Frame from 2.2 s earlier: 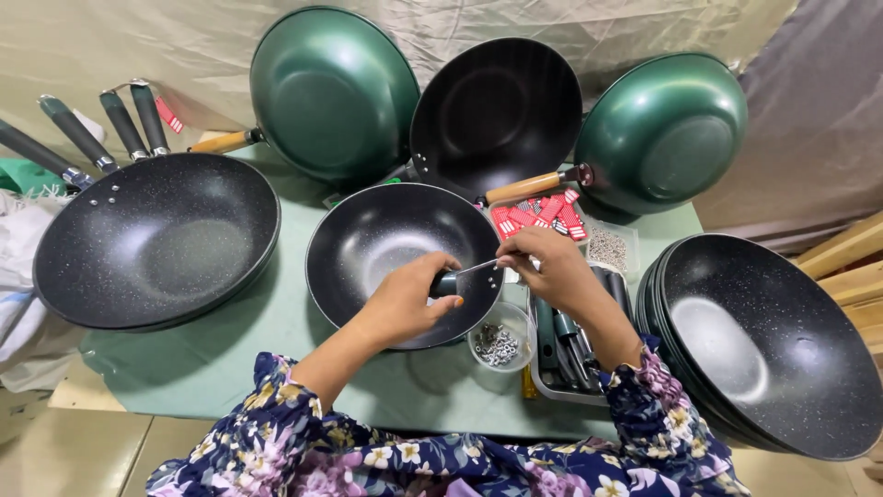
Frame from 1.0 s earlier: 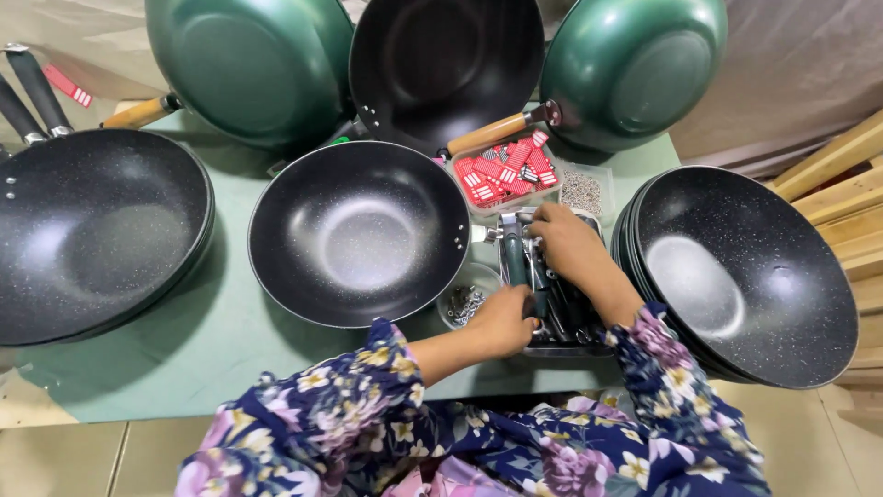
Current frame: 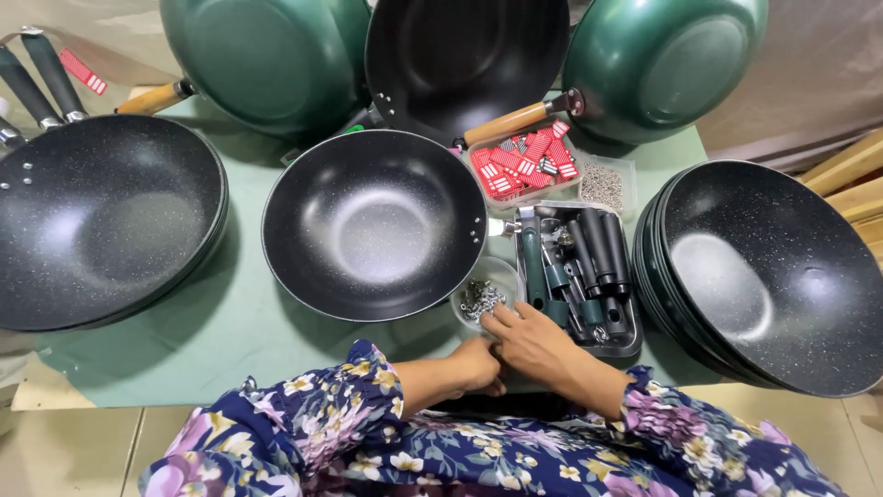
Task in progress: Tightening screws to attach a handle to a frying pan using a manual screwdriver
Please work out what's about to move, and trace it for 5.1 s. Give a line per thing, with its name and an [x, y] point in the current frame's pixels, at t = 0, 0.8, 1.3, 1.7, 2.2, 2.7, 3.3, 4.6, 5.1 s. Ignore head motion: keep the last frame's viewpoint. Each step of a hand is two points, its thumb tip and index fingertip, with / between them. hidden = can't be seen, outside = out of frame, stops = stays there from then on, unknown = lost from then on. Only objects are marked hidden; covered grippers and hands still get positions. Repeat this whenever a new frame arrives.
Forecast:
yellow-handled screwdriver: hidden [488, 381] [504, 279] [435, 210] [395, 199] [398, 216] [403, 220] [416, 220] [416, 219]
left hand: [498, 369]/[505, 362] [489, 387]/[497, 399] [481, 297]/[495, 321] [433, 225]/[448, 233] [380, 220]/[386, 203] [380, 232]/[383, 218] [383, 234]/[387, 220] [396, 231]/[402, 216] [395, 229]/[401, 214]
right hand: [501, 343]/[501, 342] [487, 382]/[485, 368] [461, 350]/[458, 348] [470, 271]/[452, 251] [485, 213]/[491, 205] [493, 214]/[489, 204] [506, 185]/[496, 199] [497, 211]/[494, 208] [496, 211]/[492, 207]

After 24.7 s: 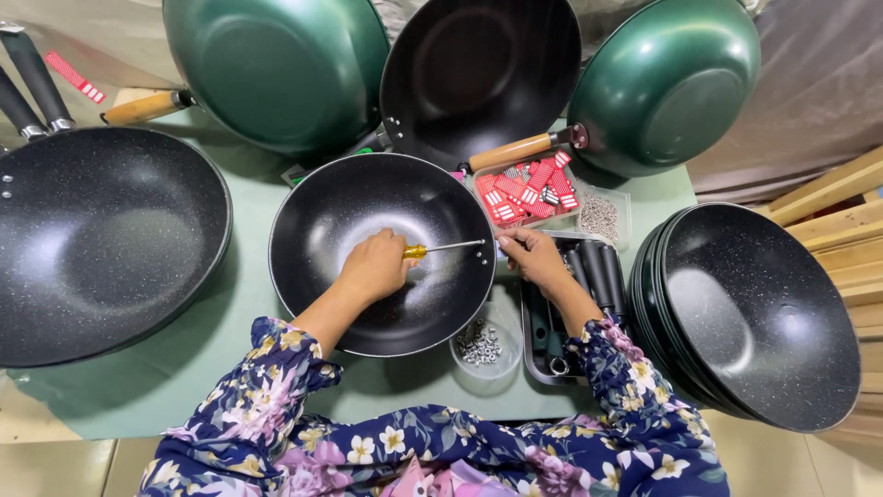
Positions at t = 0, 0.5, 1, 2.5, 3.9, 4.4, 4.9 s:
right hand: [503, 240]/[496, 234] [500, 238]/[494, 233] [502, 240]/[497, 235] [502, 240]/[497, 234] [502, 240]/[496, 234] [501, 239]/[495, 234] [518, 225]/[499, 232]

